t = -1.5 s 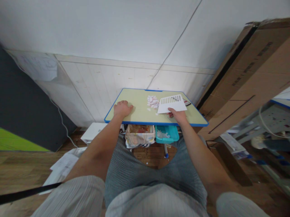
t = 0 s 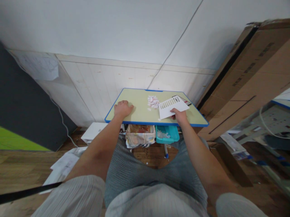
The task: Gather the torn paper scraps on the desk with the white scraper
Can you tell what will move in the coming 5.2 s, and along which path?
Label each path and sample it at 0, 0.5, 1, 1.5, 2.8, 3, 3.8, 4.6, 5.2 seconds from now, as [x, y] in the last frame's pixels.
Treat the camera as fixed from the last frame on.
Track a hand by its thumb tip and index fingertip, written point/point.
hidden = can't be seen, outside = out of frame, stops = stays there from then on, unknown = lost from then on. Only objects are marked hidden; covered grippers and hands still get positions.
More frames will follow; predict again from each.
white slotted scraper card: [172, 107] [173, 106] [171, 109] [172, 107] [175, 104] [175, 104] [171, 100] [173, 102] [172, 103]
right hand: [171, 110]/[173, 110] [171, 110]/[173, 110] [171, 111]/[173, 109] [171, 110]/[172, 109] [172, 108]/[174, 107] [171, 109]/[174, 108] [168, 103]/[170, 102] [168, 106]/[170, 107] [169, 108]/[171, 107]

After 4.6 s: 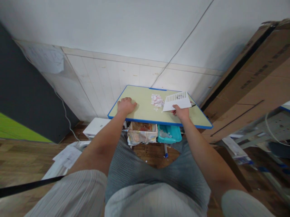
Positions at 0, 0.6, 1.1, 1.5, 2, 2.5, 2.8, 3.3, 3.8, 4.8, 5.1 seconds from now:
white slotted scraper card: [177, 101] [176, 103] [175, 107] [176, 104] [176, 101] [171, 101] [172, 101] [177, 101] [176, 104] [174, 107] [175, 103]
right hand: [171, 106]/[173, 106] [172, 107]/[175, 107] [175, 109]/[177, 109] [174, 108]/[176, 106] [172, 106]/[174, 105] [168, 107]/[168, 110] [169, 108]/[169, 110] [175, 107]/[176, 107] [176, 109]/[178, 108] [177, 110]/[180, 109] [174, 109]/[176, 107]

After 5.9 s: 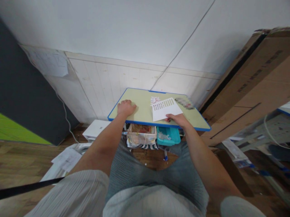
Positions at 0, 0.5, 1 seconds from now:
white slotted scraper card: [165, 109] [166, 109] [170, 105]
right hand: [165, 115]/[167, 117] [166, 114]/[168, 114] [167, 111]/[169, 110]

